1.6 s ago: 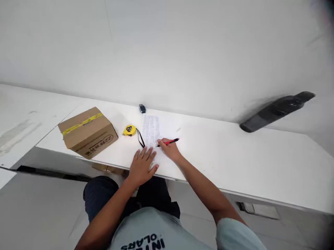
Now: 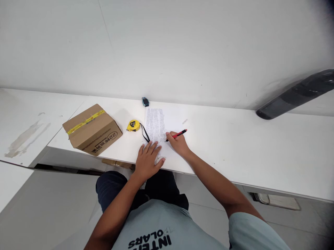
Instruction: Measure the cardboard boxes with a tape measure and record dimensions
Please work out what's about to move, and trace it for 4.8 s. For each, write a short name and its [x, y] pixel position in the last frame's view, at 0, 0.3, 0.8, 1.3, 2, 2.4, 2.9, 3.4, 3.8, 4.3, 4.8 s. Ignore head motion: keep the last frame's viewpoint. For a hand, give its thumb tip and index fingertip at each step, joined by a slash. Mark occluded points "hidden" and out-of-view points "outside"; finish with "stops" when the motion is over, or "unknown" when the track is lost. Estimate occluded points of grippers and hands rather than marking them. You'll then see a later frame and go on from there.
cardboard box with yellow tape: [93, 130] [93, 130] [93, 130] [93, 130] [93, 130] [93, 130] [94, 141] [92, 141] [94, 142] [76, 143] [88, 141]
yellow tape measure: [134, 126] [134, 126] [130, 125] [139, 160] [111, 122] [115, 113] [117, 121] [120, 179] [102, 150] [122, 160] [154, 168]
red and black pen: [177, 135] [178, 135] [172, 137] [168, 128] stops
left hand: [163, 159]/[162, 147] [163, 158]/[162, 147] [143, 131]/[137, 121] [129, 168]/[129, 142] [9, 184]/[20, 195] [68, 146]/[70, 152] [69, 144]/[76, 144] [82, 114]/[83, 118] [90, 121]/[93, 126] [94, 151]/[99, 150] [98, 150]/[82, 132]
right hand: [166, 133]/[169, 141] [167, 132]/[169, 140] [172, 133]/[171, 129] [135, 170]/[135, 146] [109, 129]/[111, 112] [114, 118]/[119, 107] [113, 127]/[119, 114] [104, 194]/[106, 194] [90, 155]/[81, 145] [124, 161]/[117, 149] [152, 174]/[156, 160]

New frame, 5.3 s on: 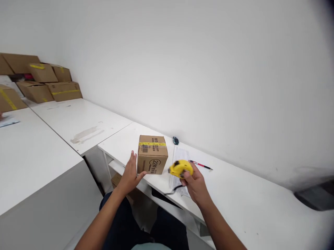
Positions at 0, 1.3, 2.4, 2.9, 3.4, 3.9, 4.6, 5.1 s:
yellow tape measure: [181, 169] [197, 154] [167, 211] [165, 200] [177, 175] stops
red and black pen: [201, 165] [201, 165] [201, 165] [203, 159] [213, 182] [208, 179] stops
left hand: [146, 172]/[136, 154] [141, 144]/[133, 148] [163, 195]/[171, 208] [167, 203]/[163, 193] [183, 181]/[179, 168] stops
right hand: [183, 172]/[181, 165] [196, 157]/[196, 148] [167, 219]/[167, 205] [203, 158]/[202, 158] [202, 168]/[197, 173] [193, 172]/[195, 182] stops

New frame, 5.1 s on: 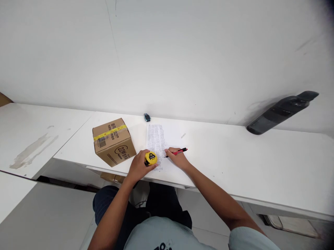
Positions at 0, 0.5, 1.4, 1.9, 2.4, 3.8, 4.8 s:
yellow tape measure: [151, 158] [151, 159] [150, 163] [145, 164] [119, 168] [127, 174] [154, 183]
red and black pen: [177, 152] [178, 152] [178, 157] [167, 142] stops
left hand: [156, 164]/[150, 152] [156, 164]/[150, 152] [158, 172]/[150, 157] [150, 168]/[145, 157] [104, 170]/[113, 182] [98, 121]/[98, 119] [131, 166]/[141, 165]
right hand: [165, 149]/[170, 157] [167, 148]/[172, 156] [168, 151]/[168, 152] [151, 175]/[150, 153] [118, 173]/[114, 158] [116, 188]/[118, 170] [147, 188]/[150, 174]

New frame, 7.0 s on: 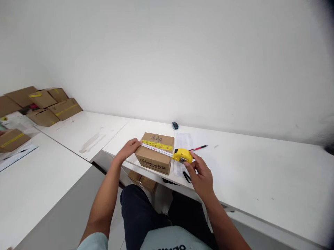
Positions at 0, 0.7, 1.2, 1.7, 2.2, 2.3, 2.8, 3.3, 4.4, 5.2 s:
yellow tape measure: [183, 156] [167, 198] [185, 201] [183, 196] [183, 196] [183, 196] [183, 196] [181, 194] [172, 188] [169, 186]
red and black pen: [198, 148] [198, 148] [202, 142] [208, 163] [208, 164] [210, 162] [210, 162] [211, 161] [191, 163] [191, 163]
left hand: [141, 141]/[136, 146] [164, 188]/[169, 193] [191, 206]/[176, 173] [190, 205]/[182, 173] [188, 204]/[182, 174] [189, 204]/[182, 174] [189, 203]/[182, 174] [187, 201]/[182, 174] [173, 180]/[171, 174] [157, 176]/[156, 190]
right hand: [186, 164]/[189, 152] [189, 168]/[184, 162] [203, 146]/[201, 147] [196, 156]/[200, 165] [196, 157]/[200, 167] [197, 156]/[201, 166] [198, 156]/[201, 165] [200, 156]/[202, 165] [188, 172]/[193, 155] [170, 193]/[168, 178]

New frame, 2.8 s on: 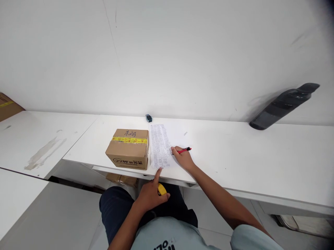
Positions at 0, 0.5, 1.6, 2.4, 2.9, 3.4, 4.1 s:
yellow tape measure: [162, 190] [160, 189] [151, 187] [147, 188] [153, 151] [173, 198] [122, 164]
red and black pen: [182, 151] [183, 150] [167, 157] stops
left hand: [168, 195]/[159, 168] [166, 194]/[159, 169] [150, 179]/[148, 172] [132, 182]/[134, 196] [116, 143]/[114, 153] [83, 116]/[85, 126] [132, 130]/[126, 138]
right hand: [172, 148]/[175, 156] [173, 147]/[176, 156] [164, 167]/[167, 149] [148, 195]/[145, 179] [152, 158]/[154, 145] [166, 203]/[172, 188] [116, 165]/[118, 151]

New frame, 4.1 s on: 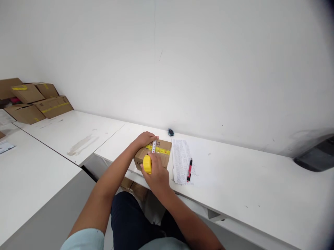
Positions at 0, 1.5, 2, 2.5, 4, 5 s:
yellow tape measure: [148, 164] [175, 194] hidden hidden [181, 149] [181, 146]
red and black pen: [189, 170] [189, 170] [189, 170] [189, 170] [189, 170] [213, 175]
left hand: [160, 136]/[153, 143] [164, 187]/[160, 202] unknown
right hand: [144, 164]/[148, 151] [169, 202]/[170, 184] unknown

